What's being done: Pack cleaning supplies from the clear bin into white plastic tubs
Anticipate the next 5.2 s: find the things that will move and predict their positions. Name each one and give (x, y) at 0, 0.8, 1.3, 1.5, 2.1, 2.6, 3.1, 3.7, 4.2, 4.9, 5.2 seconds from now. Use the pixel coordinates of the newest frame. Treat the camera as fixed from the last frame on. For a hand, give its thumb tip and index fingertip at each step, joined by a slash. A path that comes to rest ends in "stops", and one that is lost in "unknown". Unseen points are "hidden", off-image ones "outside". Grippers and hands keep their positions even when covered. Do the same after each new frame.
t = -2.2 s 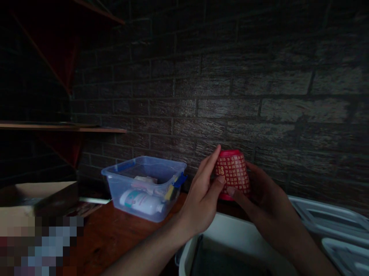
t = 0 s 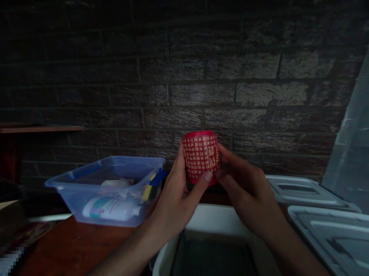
roll of red trash bags with patterned label: (202, 158) (200, 163) (204, 159) (204, 162) (201, 164) (200, 165) (202, 166) (196, 166) (195, 170) (193, 172) (194, 174)
left hand: (210, 175)/(190, 141) (197, 166)/(200, 152) (200, 168)/(191, 142) (197, 167)/(191, 143) (197, 166)/(192, 149) (192, 164)/(190, 147) (208, 172)/(200, 150) (209, 175)/(194, 151) (198, 168)/(192, 153) (191, 164)/(195, 154) (190, 165)/(196, 154)
right hand: (219, 174)/(217, 146) (209, 177)/(208, 146) (214, 173)/(217, 145) (214, 174)/(216, 146) (207, 179)/(207, 147) (209, 177)/(208, 150) (204, 184)/(211, 155) (205, 190)/(209, 149) (203, 195)/(205, 150) (214, 182)/(204, 155) (210, 185)/(204, 153)

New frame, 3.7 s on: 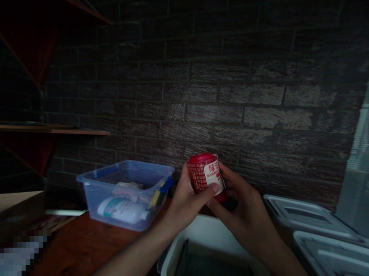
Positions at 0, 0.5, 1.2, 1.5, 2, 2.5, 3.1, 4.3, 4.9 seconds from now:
roll of red trash bags with patterned label: (206, 176) (205, 180) (204, 181) (204, 183) (205, 185) (205, 184) (203, 181) (216, 180) (216, 179)
left hand: (218, 185)/(205, 163) (208, 178)/(202, 164) (202, 174)/(205, 166) (201, 175)/(206, 166) (200, 175)/(208, 169) (201, 175)/(207, 169) (217, 185)/(196, 155) (223, 189)/(216, 163) (220, 185)/(214, 159)
right hand: (213, 199)/(218, 162) (211, 202)/(215, 163) (221, 191)/(214, 167) (218, 194)/(214, 166) (217, 195)/(214, 166) (219, 193)/(213, 165) (219, 196)/(216, 163) (223, 181)/(221, 163) (224, 183)/(225, 159)

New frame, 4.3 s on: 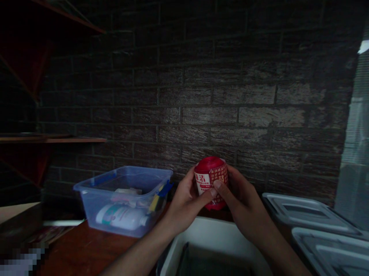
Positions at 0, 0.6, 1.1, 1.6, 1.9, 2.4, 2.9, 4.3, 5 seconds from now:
left hand: (217, 190)/(211, 165) (215, 186)/(209, 161) (213, 191)/(203, 160) (213, 193)/(204, 161) (214, 195)/(204, 162) (214, 196)/(204, 162) (214, 187)/(209, 164) (197, 170)/(211, 172) (206, 175)/(207, 172)
right hand: (218, 183)/(216, 165) (219, 184)/(219, 160) (212, 193)/(219, 160) (212, 194)/(218, 161) (213, 196)/(218, 160) (216, 198)/(220, 160) (214, 187)/(219, 163) (223, 179)/(224, 167) (217, 181)/(220, 165)

